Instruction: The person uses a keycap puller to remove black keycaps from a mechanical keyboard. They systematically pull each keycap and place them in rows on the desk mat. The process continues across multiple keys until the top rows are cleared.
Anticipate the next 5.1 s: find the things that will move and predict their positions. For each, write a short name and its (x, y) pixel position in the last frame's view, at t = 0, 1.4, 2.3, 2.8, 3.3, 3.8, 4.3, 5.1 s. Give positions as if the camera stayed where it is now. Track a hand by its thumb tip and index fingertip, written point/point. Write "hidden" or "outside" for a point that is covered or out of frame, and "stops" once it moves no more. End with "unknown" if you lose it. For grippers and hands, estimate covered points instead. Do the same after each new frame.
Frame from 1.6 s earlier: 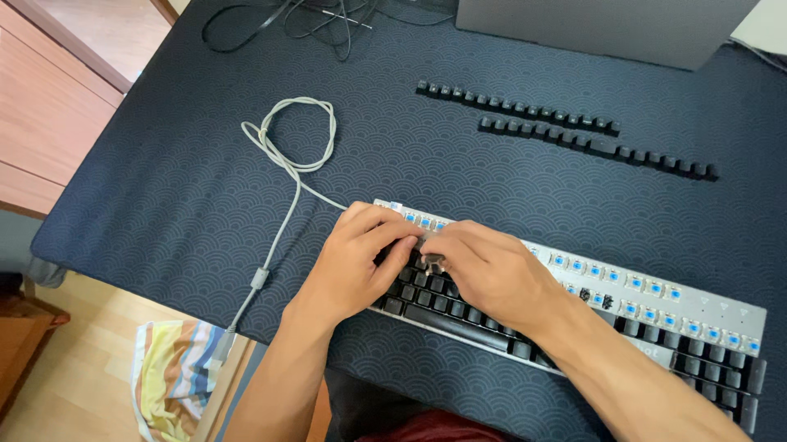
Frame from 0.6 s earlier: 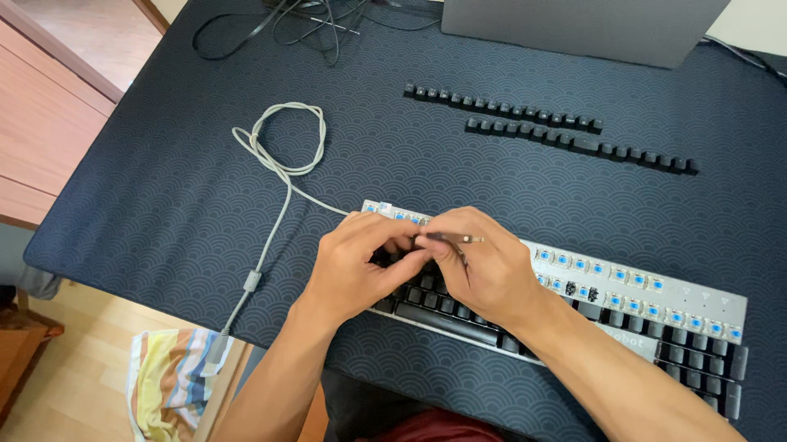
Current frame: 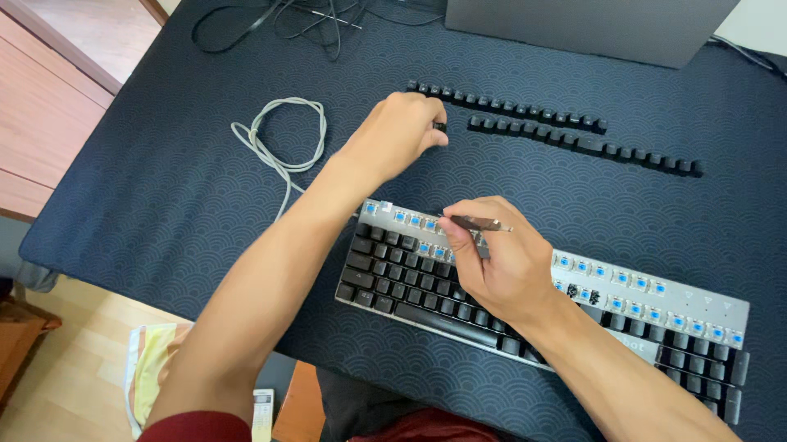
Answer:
keycap puller: (473, 223) (432, 222) (403, 257) (417, 240) (436, 219) (482, 173) (487, 167) (471, 177)
black keycap: (440, 126) (466, 118) stops
black keycap: hidden hidden hidden hidden (407, 229) (418, 184) (456, 105) (456, 105)
left hand: (440, 136)/(439, 124) (414, 274)/(398, 226) (404, 275)/(394, 228) (407, 259)/(402, 220) (416, 236)/(411, 201) (408, 182)/(427, 177) (375, 121)/(384, 110) (421, 119)/(431, 113)
right hand: (450, 216)/(446, 217) (422, 235)/(420, 230) (415, 240)/(399, 244) (406, 231)/(397, 232) (416, 222)/(414, 225) (461, 176)/(460, 172) (465, 172)/(466, 169) (452, 182)/(451, 177)

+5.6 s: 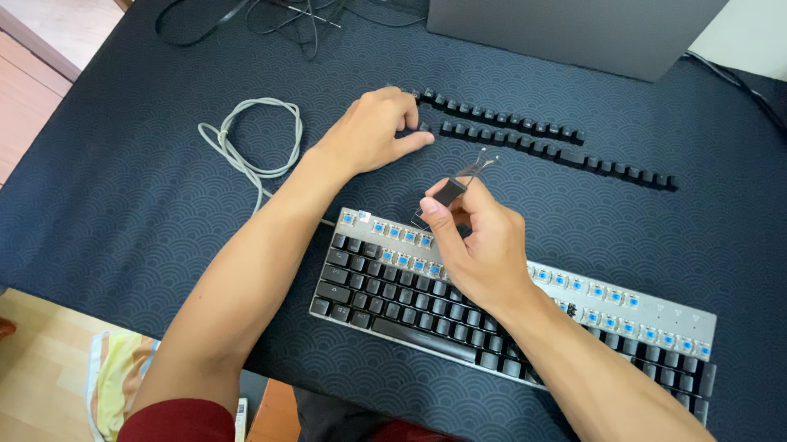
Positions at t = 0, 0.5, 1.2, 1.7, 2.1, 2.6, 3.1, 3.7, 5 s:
keycap puller: (449, 193) (445, 193) (400, 224) (338, 260) (369, 234) (382, 231) (397, 202) (473, 158) (370, 228)
black keycap: hidden hidden hidden hidden hidden hidden (374, 233) (404, 142) (421, 121)
left hand: (423, 135)/(415, 124) (428, 131)/(438, 115) (335, 253)/(342, 228) (356, 273)/(352, 243) (363, 270)/(365, 238) (378, 249)/(360, 223) (383, 238)/(363, 213) (412, 151)/(408, 137) (348, 292)/(340, 212)
right hand: (431, 199)/(430, 195) (425, 206)/(437, 183) (387, 232)/(388, 222) (348, 256)/(340, 247) (359, 241)/(361, 237) (364, 237)/(366, 235) (381, 212)/(390, 220) (446, 162)/(448, 162) (356, 235)/(354, 231)

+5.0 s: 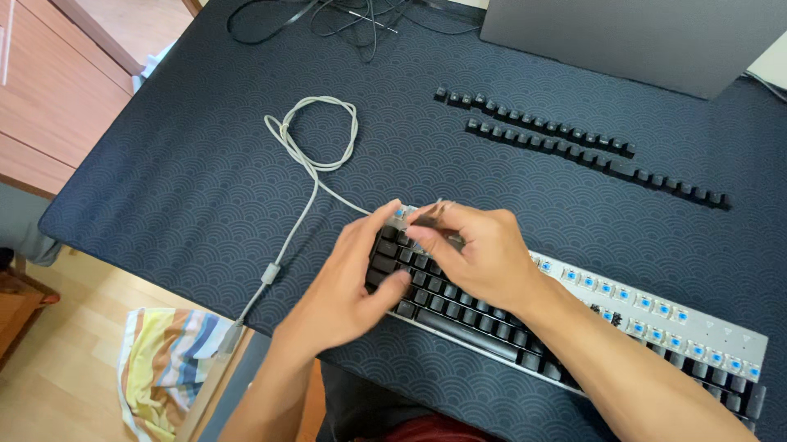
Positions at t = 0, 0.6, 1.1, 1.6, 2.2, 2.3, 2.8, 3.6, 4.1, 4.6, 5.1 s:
keycap puller: (427, 221) (388, 249) (409, 242) (431, 210) (448, 201) (447, 202) (443, 202) (409, 217) (367, 239) (380, 237) (406, 209)
black keycap: hidden hidden hidden (409, 230) (434, 133) (444, 133) (461, 121) stops
left hand: (399, 281)/(399, 204) (395, 267)/(386, 214) (406, 254)/(398, 227) (410, 235)/(406, 219) (434, 142)/(434, 128) (444, 139)/(439, 125) (451, 125)/(450, 117) (380, 257)/(376, 220) (383, 257)/(375, 223) (392, 239)/(386, 212) (405, 224)/(392, 201)
right hand: (413, 227)/(411, 223) (414, 239)/(394, 239) (398, 234)/(388, 233) (411, 213)/(417, 212) (426, 208)/(430, 199) (426, 208)/(430, 200) (426, 206)/(429, 200) (392, 217)/(402, 229) (373, 235)/(371, 228) (386, 228)/(375, 225) (387, 212)/(393, 215)

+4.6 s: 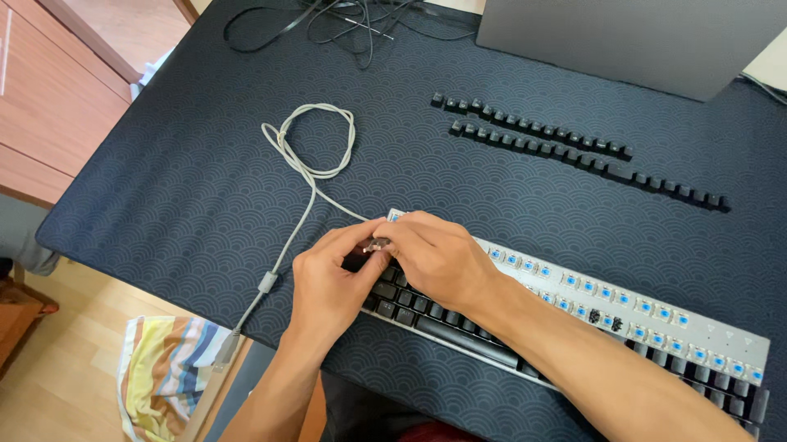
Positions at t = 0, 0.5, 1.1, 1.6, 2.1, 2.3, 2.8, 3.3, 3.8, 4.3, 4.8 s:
keycap puller: (379, 244) (404, 216) (461, 180) (430, 208) (436, 193) (442, 211) (384, 267) (381, 249) (395, 231) (441, 194) (437, 180)
black keycap: hidden (391, 236) (399, 178) (445, 120) (454, 124) stops
wide black keycap: (389, 255) (389, 255) (389, 255) (389, 255) (389, 255) (389, 255) (389, 255) (389, 248) (388, 240) (417, 161) (438, 136)
left hand: (390, 246)/(385, 219) (404, 231)/(390, 208) (406, 176)/(408, 163) (445, 129)/(445, 113) (447, 120)/(443, 95) (417, 119)/(421, 117) (373, 267)/(380, 244) (375, 263)/(372, 247) (372, 242)/(381, 225) (408, 170)/(408, 147) (427, 139)/(433, 126)
right hand: (384, 235)/(373, 233) (385, 220)/(391, 222) (441, 176)/(440, 175) (412, 208)/(414, 210) (421, 204)/(423, 190) (429, 210)/(423, 220) (392, 267)/(401, 259) (394, 266)/(399, 247) (383, 259)/(394, 236) (442, 210)/(444, 189) (432, 200)/(443, 172)

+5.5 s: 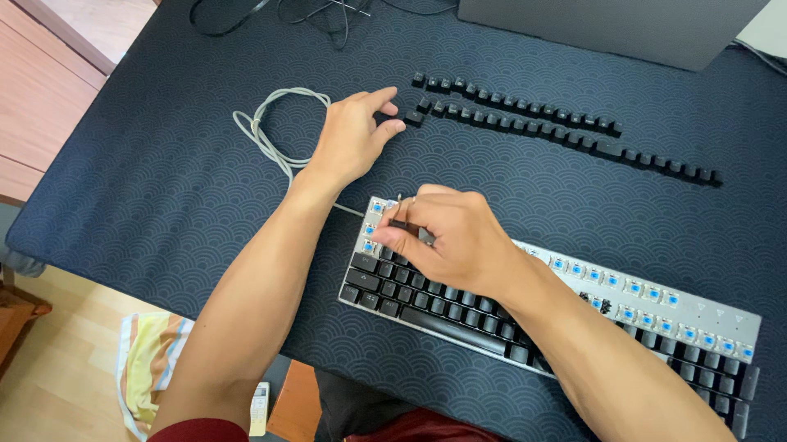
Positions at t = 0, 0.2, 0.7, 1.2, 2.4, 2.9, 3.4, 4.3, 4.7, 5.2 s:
keycap puller: (402, 226) (386, 255) (369, 260) (385, 254) (508, 124) (496, 132) (503, 127) (417, 258) (383, 278) (409, 270)
black keycap: hidden hidden hidden hidden (414, 153) (429, 131) (433, 122) stops
left hand: (398, 122)/(396, 92) (360, 63)/(355, 21) (376, 270)/(376, 245) (383, 265)/(377, 239) (411, 159)/(416, 146) (429, 133)/(432, 132) (423, 100)/(421, 89) (410, 281)/(394, 238) (407, 280)/(394, 238) (400, 269)/(395, 246)
right hand: (375, 232)/(396, 237) (364, 270)/(375, 258) (385, 246)/(373, 251) (388, 241)/(372, 250) (483, 121)/(484, 125) (472, 129)/(471, 131) (476, 133)/(487, 115) (397, 264)/(406, 258) (413, 260)/(393, 262) (412, 266)/(403, 263)

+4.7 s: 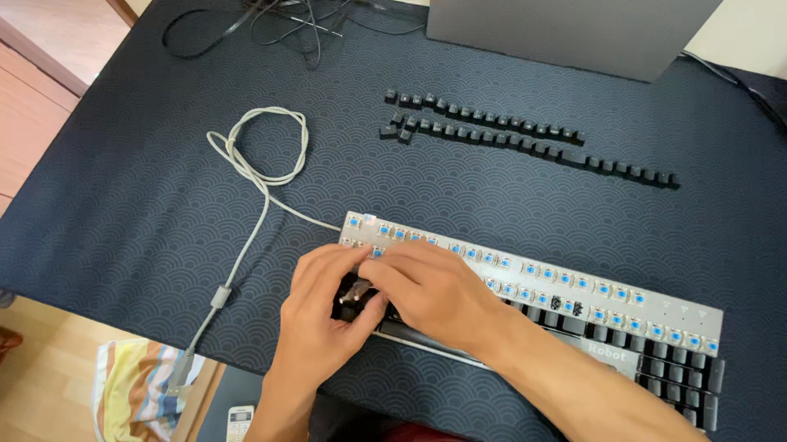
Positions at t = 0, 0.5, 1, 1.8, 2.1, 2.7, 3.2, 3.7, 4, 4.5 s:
keycap puller: (358, 290) (382, 280) (394, 258) (417, 266) (437, 177) (421, 137) (465, 209) (405, 276) (373, 296) (410, 291)
black keycap: hidden hidden hidden (387, 249) (394, 224) (407, 176) (417, 140) stops
left hand: (382, 291)/(366, 251) (375, 281)/(368, 258) (372, 274)/(365, 253) (387, 288)/(371, 257) (402, 295)/(398, 276) (397, 292)/(396, 279) (386, 283)/(385, 276) (390, 288)/(382, 267) (389, 296)/(380, 263) (393, 290)/(387, 270)
right hand: (387, 270)/(367, 274) (385, 277)/(376, 274) (388, 262)/(387, 251) (396, 257)/(387, 255) (434, 183)/(437, 179) (421, 142)/(422, 136) (445, 221)/(431, 211) (395, 278)/(388, 270) (390, 283)/(377, 277) (393, 290)/(386, 280)

